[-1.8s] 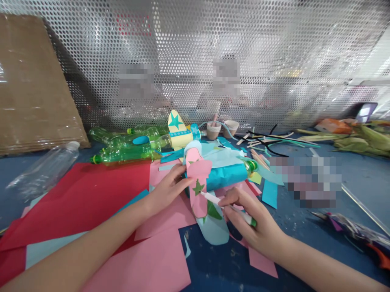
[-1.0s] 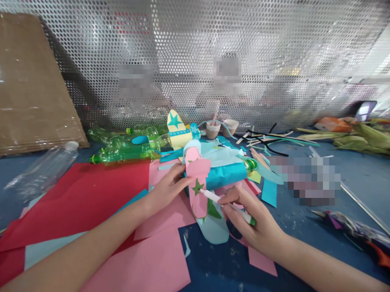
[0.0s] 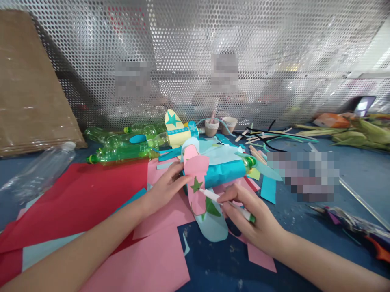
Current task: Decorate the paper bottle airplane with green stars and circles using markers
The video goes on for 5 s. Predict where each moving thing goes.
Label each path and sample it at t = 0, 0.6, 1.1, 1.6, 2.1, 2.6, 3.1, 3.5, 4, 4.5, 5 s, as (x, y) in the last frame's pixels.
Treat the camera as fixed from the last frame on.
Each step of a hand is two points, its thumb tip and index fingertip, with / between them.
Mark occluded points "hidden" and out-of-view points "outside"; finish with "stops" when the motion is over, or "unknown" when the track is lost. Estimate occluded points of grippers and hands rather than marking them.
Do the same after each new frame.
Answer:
white marker with green end: (227, 205) (228, 205) (228, 205) (229, 205) (230, 202) (237, 213) (231, 205) stops
right hand: (227, 200)/(222, 207) (227, 200)/(222, 206) (227, 201)/(223, 206) (227, 201)/(224, 207) (228, 200)/(224, 205) (236, 207)/(228, 215) (231, 201)/(226, 209) (231, 200)/(226, 208) stops

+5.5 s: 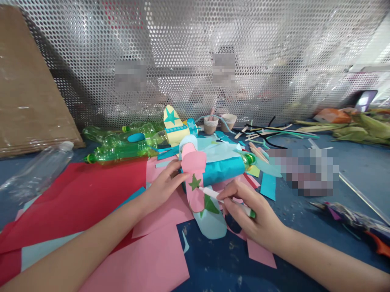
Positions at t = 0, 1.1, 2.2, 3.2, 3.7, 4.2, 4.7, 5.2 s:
white marker with green end: (227, 201) (229, 201) (229, 202) (229, 201) (232, 194) (253, 188) (254, 187) (260, 185)
blue paper bottle airplane with pink tail: (210, 170) (210, 170) (210, 170) (210, 170) (210, 170) (210, 174) (207, 170) (202, 166)
left hand: (189, 172)/(192, 169) (189, 172)/(193, 169) (190, 172)/(193, 168) (189, 172)/(193, 168) (189, 171)/(193, 168) (192, 180)/(194, 164) (188, 172)/(188, 157) (179, 162)/(179, 153)
right hand: (227, 198)/(222, 204) (229, 197)/(224, 205) (229, 197)/(224, 204) (229, 196)/(224, 203) (231, 198)/(226, 198) (247, 187)/(242, 183) (245, 184)/(242, 179) (250, 183)/(241, 181)

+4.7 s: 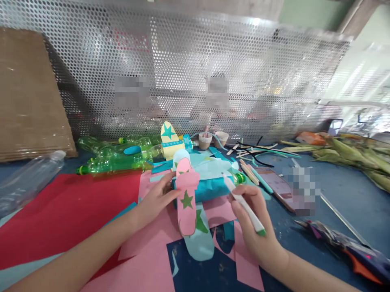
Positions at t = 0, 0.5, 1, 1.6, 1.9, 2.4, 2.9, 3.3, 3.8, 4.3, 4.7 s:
white marker with green end: (244, 204) (249, 203) (259, 195) (241, 194) (237, 190) (235, 190) (235, 190) (233, 192) (240, 193) (241, 189) (234, 189)
blue paper bottle airplane with pink tail: (202, 187) (197, 182) (197, 180) (205, 190) stops
left hand: (183, 188)/(184, 172) (176, 177)/(175, 168) (177, 191)/(172, 151) (186, 208)/(177, 160) (187, 210)/(183, 168) (186, 211)/(186, 172) (187, 211)/(188, 176) (188, 209)/(188, 177) (188, 210)/(187, 173) (188, 209)/(189, 178) (188, 210)/(189, 177)
right hand: (236, 202)/(233, 197) (240, 201)/(232, 199) (251, 187)/(239, 179) (226, 186)/(236, 193) (223, 183)/(234, 190) (227, 182)/(237, 193) (226, 181)/(237, 192) (222, 184)/(234, 194) (228, 184)/(242, 195) (230, 179)/(244, 192) (226, 179)/(237, 191)

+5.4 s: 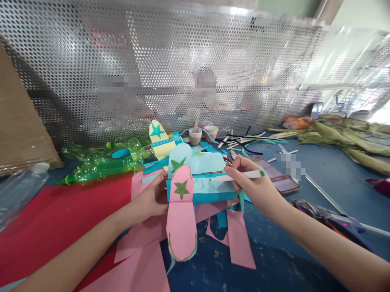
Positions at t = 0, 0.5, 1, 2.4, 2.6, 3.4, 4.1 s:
white marker with green end: (236, 177) (233, 179) (233, 182) (249, 169) stops
right hand: (225, 168)/(237, 177) (220, 170)/(233, 179) (220, 174)/(236, 183) (236, 162)/(251, 170) (235, 164)/(247, 171) (238, 167)/(250, 173) (237, 162)/(249, 170)

